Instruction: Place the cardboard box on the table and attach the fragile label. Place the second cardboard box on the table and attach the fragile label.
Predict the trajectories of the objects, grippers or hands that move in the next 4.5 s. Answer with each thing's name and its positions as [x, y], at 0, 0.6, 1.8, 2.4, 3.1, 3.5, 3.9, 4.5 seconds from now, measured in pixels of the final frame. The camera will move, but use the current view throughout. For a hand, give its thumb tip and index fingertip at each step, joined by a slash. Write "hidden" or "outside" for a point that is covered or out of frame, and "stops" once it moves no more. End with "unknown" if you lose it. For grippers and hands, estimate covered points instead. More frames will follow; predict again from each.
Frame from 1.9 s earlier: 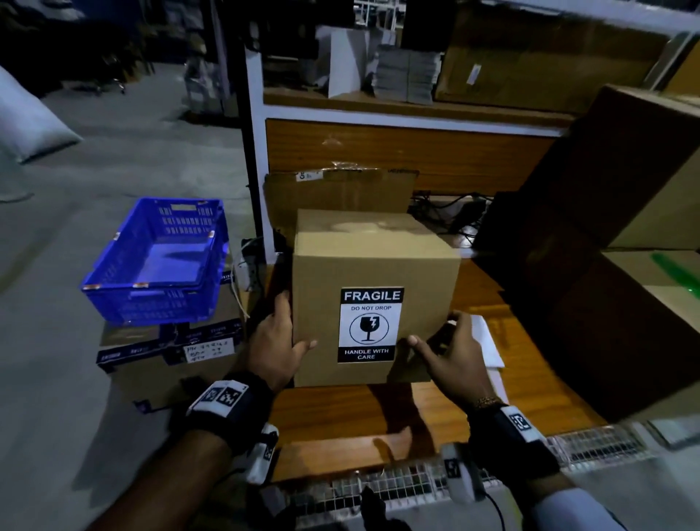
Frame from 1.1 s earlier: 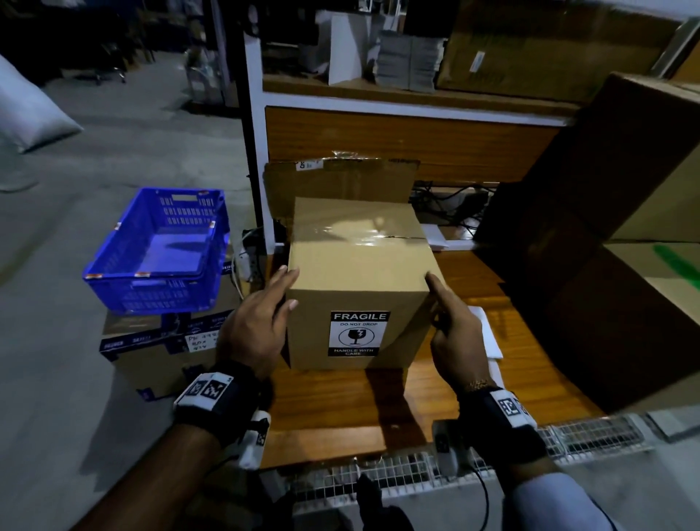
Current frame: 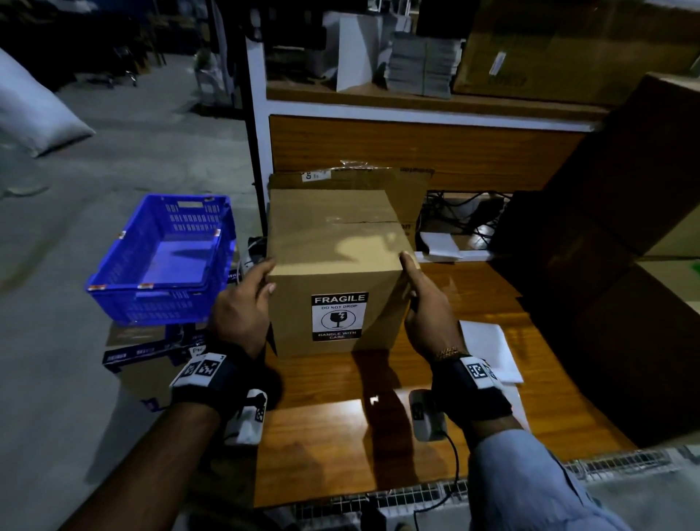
cardboard box with fragile sticker: [336, 272] [337, 268] [330, 255] stops
plain cardboard box: [651, 164] [651, 164] [651, 164] [651, 164] [651, 164] [651, 164] [658, 174] outside
left hand: [273, 284]/[271, 255] [273, 281]/[269, 250] [478, 406]/[471, 369] [498, 413]/[473, 387] outside outside outside outside
right hand: [416, 305]/[406, 249] [411, 300]/[405, 244] [511, 416]/[516, 387] [655, 391]/[645, 378] outside outside outside outside

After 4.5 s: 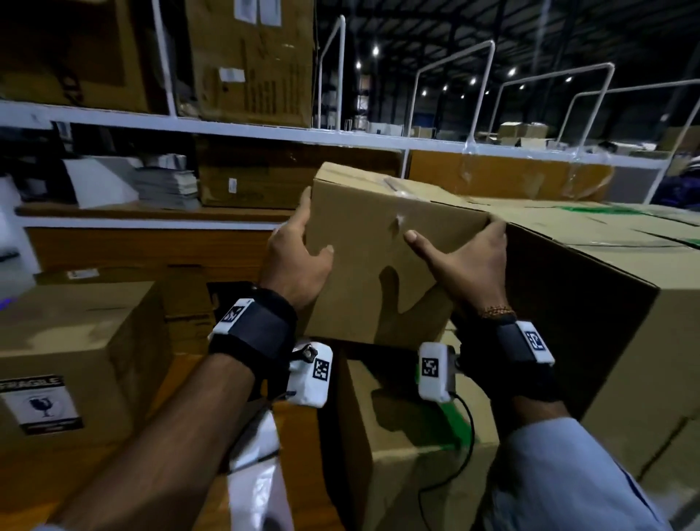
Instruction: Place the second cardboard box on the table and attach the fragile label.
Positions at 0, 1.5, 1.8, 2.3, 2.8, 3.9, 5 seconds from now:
plain cardboard box: [385, 257] outside [5, 526] outside outside stops
white strip of label sheets: [257, 465] [257, 465] [257, 465] [257, 465] [254, 465] [250, 507] [254, 516]
left hand: [331, 246]/[302, 186] outside outside outside outside outside/[231, 519] outside/[199, 492]
right hand: [408, 231]/[484, 213] outside/[46, 455] outside/[67, 436] [132, 438]/[148, 436] outside/[265, 508] outside [281, 466]/[282, 463]

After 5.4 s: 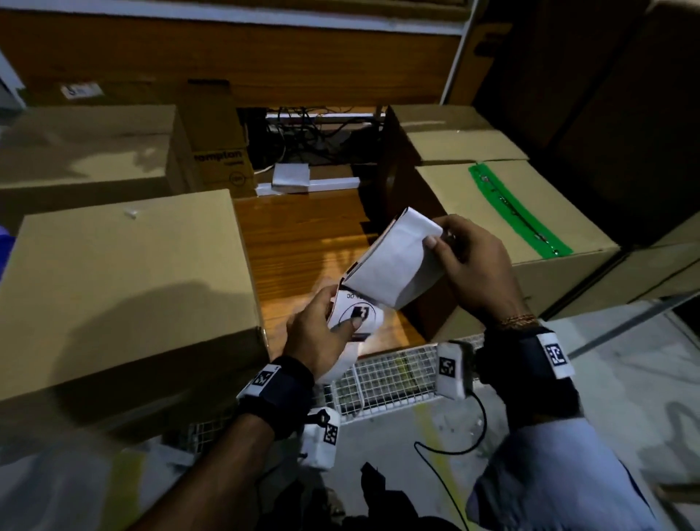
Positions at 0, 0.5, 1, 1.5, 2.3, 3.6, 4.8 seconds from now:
plain cardboard box: [126, 312] [126, 312] [126, 312] [126, 312] [126, 312] [126, 312] [109, 315]
white strip of label sheets: [377, 279] [362, 315] [356, 336] [355, 327] [344, 335] [342, 310] [253, 276]
fragile label: [357, 312] [352, 346] [356, 336] [353, 336] [367, 278] [380, 253] [90, 258]
left hand: [359, 317]/[345, 283] [337, 385]/[330, 346] [336, 385]/[332, 353] [336, 383]/[332, 349] [325, 382]/[324, 344] [334, 351]/[341, 327] [34, 289]/[51, 244]
right hand: [430, 237]/[429, 231] [388, 249]/[392, 242] [369, 294]/[374, 269] [342, 351]/[352, 345] [378, 258]/[385, 265] [411, 235]/[414, 234] [97, 313]/[124, 296]

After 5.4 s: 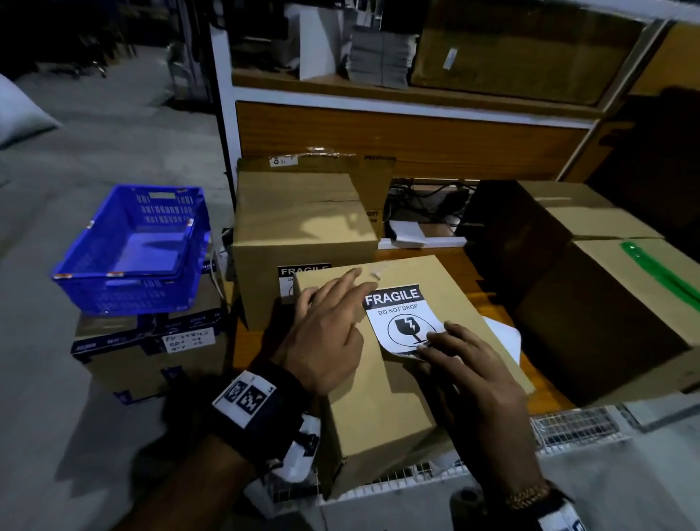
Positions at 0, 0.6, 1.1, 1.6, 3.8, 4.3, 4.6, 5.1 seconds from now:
plain cardboard box: [399, 367] [399, 367] [399, 367] [399, 367] hidden hidden hidden [362, 346]
fragile label: [402, 320] [411, 310] [403, 316] [404, 318] hidden hidden hidden [397, 474]
left hand: [353, 325]/[377, 281] [371, 292]/[366, 267] [366, 291]/[364, 259] [372, 294]/[374, 262] unknown
right hand: [424, 380]/[424, 354] [435, 369]/[429, 340] [423, 379]/[420, 352] [420, 380]/[419, 356] unknown

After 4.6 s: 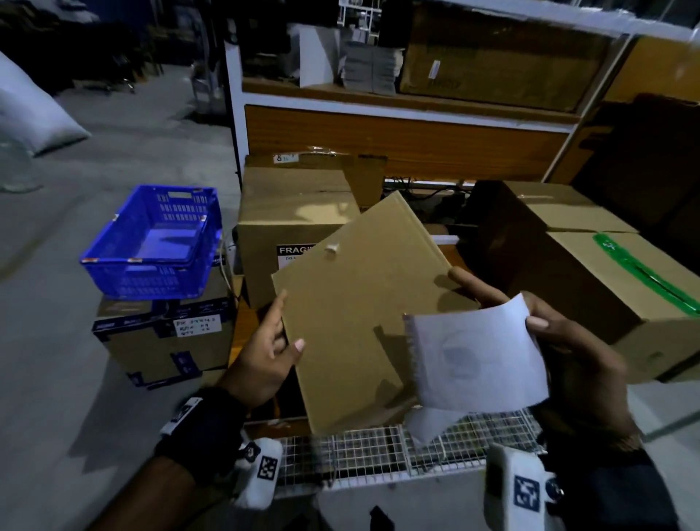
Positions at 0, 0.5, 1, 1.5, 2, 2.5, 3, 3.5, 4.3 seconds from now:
plain cardboard box: hidden [346, 315] [359, 335] stops
fragile label: hidden [352, 384] [421, 243] [355, 270] [352, 280] [356, 287] [356, 290] [356, 289] [360, 283]

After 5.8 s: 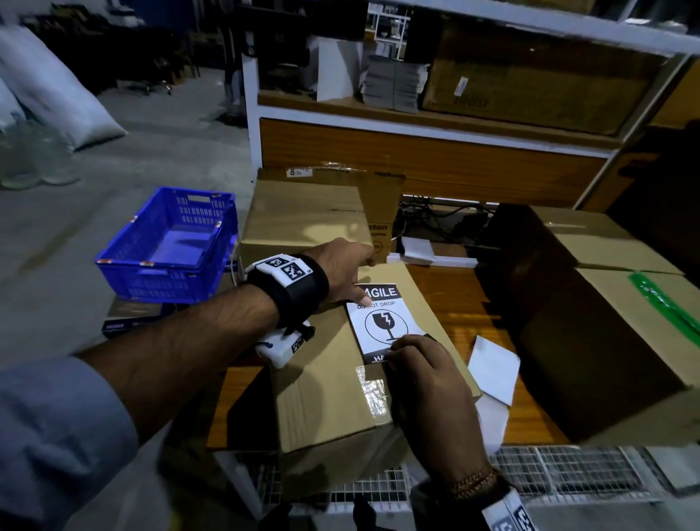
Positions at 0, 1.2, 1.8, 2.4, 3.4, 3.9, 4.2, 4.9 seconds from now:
left hand: [372, 298]/[372, 258] [376, 299]/[375, 260] [375, 303]/[370, 261] [372, 306]/[365, 265] [364, 303]/[374, 278] [381, 353]/[355, 297] [377, 374]/[366, 286] [376, 378]/[363, 279]
right hand: [388, 384]/[389, 363] [389, 384]/[391, 364] [391, 383]/[391, 363] [392, 391]/[393, 372] [399, 402]/[391, 365] [390, 395]/[382, 384] [430, 389]/[418, 362] [422, 393]/[420, 379]

